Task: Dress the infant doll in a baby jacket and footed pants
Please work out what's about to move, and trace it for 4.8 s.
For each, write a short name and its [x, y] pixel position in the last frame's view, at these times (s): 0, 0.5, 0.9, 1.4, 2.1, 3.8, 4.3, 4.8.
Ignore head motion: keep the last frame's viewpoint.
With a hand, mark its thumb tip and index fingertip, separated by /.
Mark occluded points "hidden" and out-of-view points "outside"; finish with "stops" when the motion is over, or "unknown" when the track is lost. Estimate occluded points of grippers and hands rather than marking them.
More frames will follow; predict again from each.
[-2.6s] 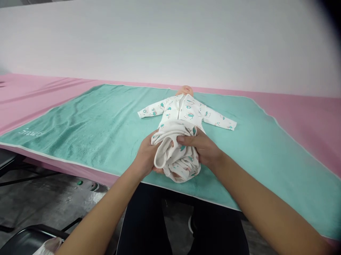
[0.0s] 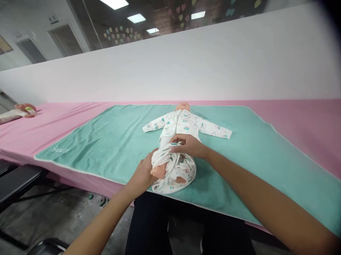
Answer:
white printed baby pants: [174, 169] [184, 167] [183, 165] [185, 154] [182, 160] [184, 149] [179, 145] [181, 144]
white printed baby jacket: [182, 124] [182, 124] [182, 124] [182, 124] [180, 122] [184, 115] stops
infant doll: [180, 133] [178, 132] [177, 132] [180, 129] [180, 126] [183, 126] [183, 124] [181, 124]
left hand: [164, 170]/[160, 151] [173, 157]/[167, 143] [172, 151]/[165, 139] [167, 156]/[168, 140] [152, 126]/[152, 127] unknown
right hand: [172, 150]/[171, 146] [194, 153]/[195, 156] [199, 170]/[194, 167] [199, 137]/[199, 137] [193, 140]/[200, 120] [198, 126]/[195, 121] [199, 128]/[192, 120] [198, 125]/[197, 124]

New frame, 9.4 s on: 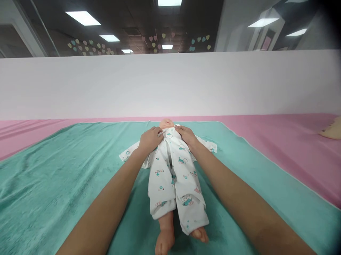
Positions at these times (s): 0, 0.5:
right hand: [175, 127]/[176, 131] [176, 134]/[179, 137]

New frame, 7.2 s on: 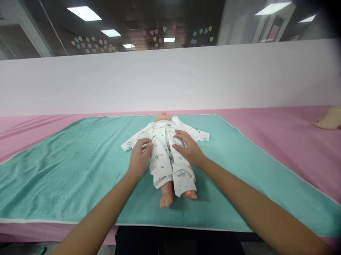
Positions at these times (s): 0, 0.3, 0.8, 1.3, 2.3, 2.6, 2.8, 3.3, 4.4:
left hand: [152, 143]/[153, 141] [162, 191]/[165, 184] [164, 186]/[166, 182] [158, 184]/[157, 179] [152, 190]/[153, 191] [139, 190]/[139, 185] [144, 199]/[151, 190] [143, 203]/[150, 192] [181, 199]/[183, 202]
right hand: [175, 143]/[174, 136] [170, 184]/[169, 179] [172, 182]/[172, 182] [167, 183]/[170, 183] [165, 188]/[169, 188] [168, 203]/[176, 201] [157, 206]/[165, 192] [166, 212]/[173, 206] [194, 192]/[193, 188]

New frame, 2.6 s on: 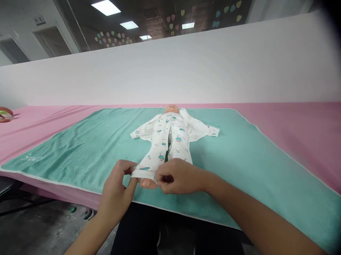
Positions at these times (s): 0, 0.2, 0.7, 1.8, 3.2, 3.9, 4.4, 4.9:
white printed baby pants: [168, 147] [167, 148] [167, 149] [157, 155] [167, 144] [161, 146] [162, 152] [162, 152]
left hand: [137, 173]/[137, 168] [140, 181]/[146, 174] [140, 184]/[146, 175] [174, 186]/[176, 189] [166, 137]/[170, 135] [162, 141]/[165, 139] [157, 149]/[156, 154] [149, 128]/[149, 126]
right hand: [160, 187]/[169, 187] [149, 188]/[160, 178] [157, 195]/[165, 191] [187, 181]/[189, 179] unknown

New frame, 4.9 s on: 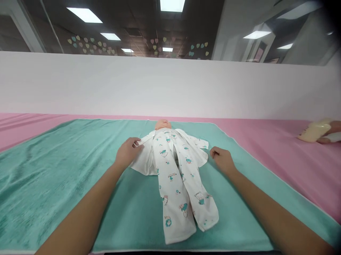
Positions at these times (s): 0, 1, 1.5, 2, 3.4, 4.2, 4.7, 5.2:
white printed baby pants: [181, 181] [181, 181] [181, 181] [183, 191] stops
left hand: [144, 146]/[143, 144] [151, 144]/[157, 144] [168, 163]/[167, 151] [168, 169]/[170, 170] [165, 130]/[162, 133] [168, 129]/[165, 131] [167, 132]/[165, 133] [166, 131]/[165, 127]
right hand: [216, 156]/[211, 156] [197, 148]/[204, 151] [173, 155]/[173, 154] [184, 158]/[184, 159] [171, 127]/[172, 130] [169, 131]/[168, 132] [168, 132]/[165, 133] [168, 133]/[169, 134]

